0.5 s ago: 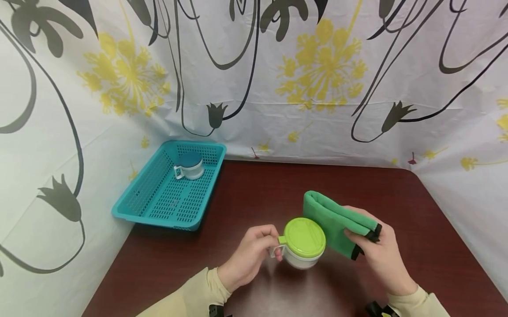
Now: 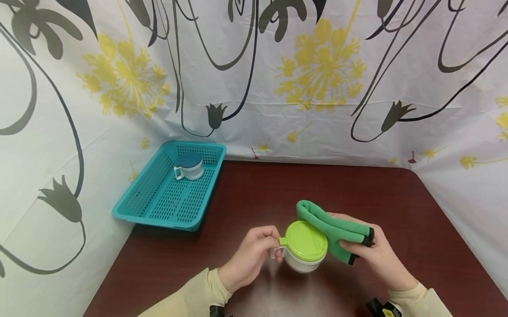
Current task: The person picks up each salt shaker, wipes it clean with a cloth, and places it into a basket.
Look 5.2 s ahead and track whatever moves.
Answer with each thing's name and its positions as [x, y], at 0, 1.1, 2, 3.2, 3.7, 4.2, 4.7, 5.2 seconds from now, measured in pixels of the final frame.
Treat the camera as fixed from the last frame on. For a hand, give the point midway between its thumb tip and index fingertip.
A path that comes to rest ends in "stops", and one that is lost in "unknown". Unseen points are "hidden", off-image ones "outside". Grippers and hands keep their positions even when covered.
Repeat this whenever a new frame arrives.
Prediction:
white salt shaker with green lid: [305, 247] [308, 245] [309, 250] [305, 253] stops
folded green cloth with black trim: [335, 230] [331, 232] [331, 233] [332, 217] [320, 227] [319, 224] [324, 225] [324, 224]
right hand: [342, 228] [331, 233] [332, 235] [341, 210] [325, 237] [326, 243] [333, 227] [333, 226]

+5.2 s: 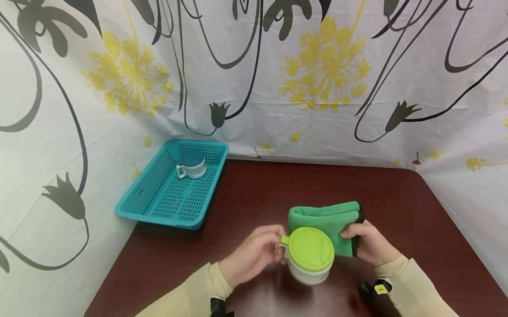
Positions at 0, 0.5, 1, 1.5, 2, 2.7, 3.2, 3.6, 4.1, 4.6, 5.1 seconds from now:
white salt shaker with green lid: [310, 255] [305, 240] [302, 234] [296, 227] [294, 228] [293, 222] stops
folded green cloth with black trim: [327, 225] [332, 232] [330, 231] [302, 262] [301, 263] [320, 226] [290, 252] [291, 251] [320, 230] [302, 249] [294, 258]
left hand: [287, 245] [282, 233] [280, 228] [274, 224] [272, 225] stops
right hand: [337, 226] [330, 238] [331, 233] [320, 256] [318, 249] [327, 216] [306, 244] [307, 242] [328, 227] [319, 243] [311, 254]

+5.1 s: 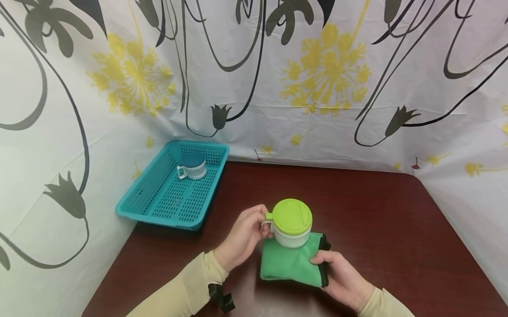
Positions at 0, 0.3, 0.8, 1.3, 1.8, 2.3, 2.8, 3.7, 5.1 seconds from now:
white salt shaker with green lid: [291, 223] [293, 225] [292, 228] [284, 219] [261, 199] [234, 182] [212, 168] [195, 160] [200, 178]
folded green cloth with black trim: [294, 260] [296, 260] [316, 242] [314, 240] [319, 236] [327, 235] [343, 235] [370, 232] [370, 235]
left hand: [271, 222] [272, 224] [271, 225] [263, 215] [241, 197] [216, 183] [194, 171] [180, 160] [189, 173]
right hand: [311, 256] [312, 255] [328, 240] [331, 238] [337, 235] [340, 231] [354, 233] [384, 233] [386, 235]

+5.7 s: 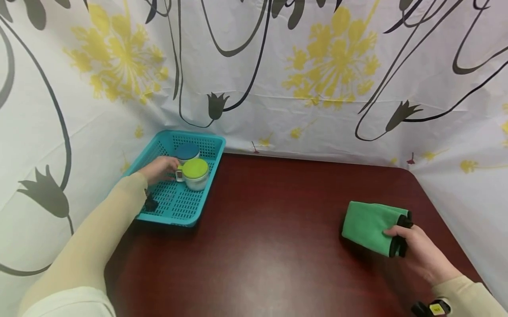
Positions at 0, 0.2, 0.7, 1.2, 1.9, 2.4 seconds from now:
folded green cloth with black trim: [376, 228] [379, 225] [389, 211] [374, 214] [378, 224] [379, 228]
left hand: [182, 170] [183, 166] [175, 146] [190, 148] [208, 164] [227, 177]
right hand: [388, 227] [391, 223] [400, 211] [391, 219] [382, 237] [376, 241]

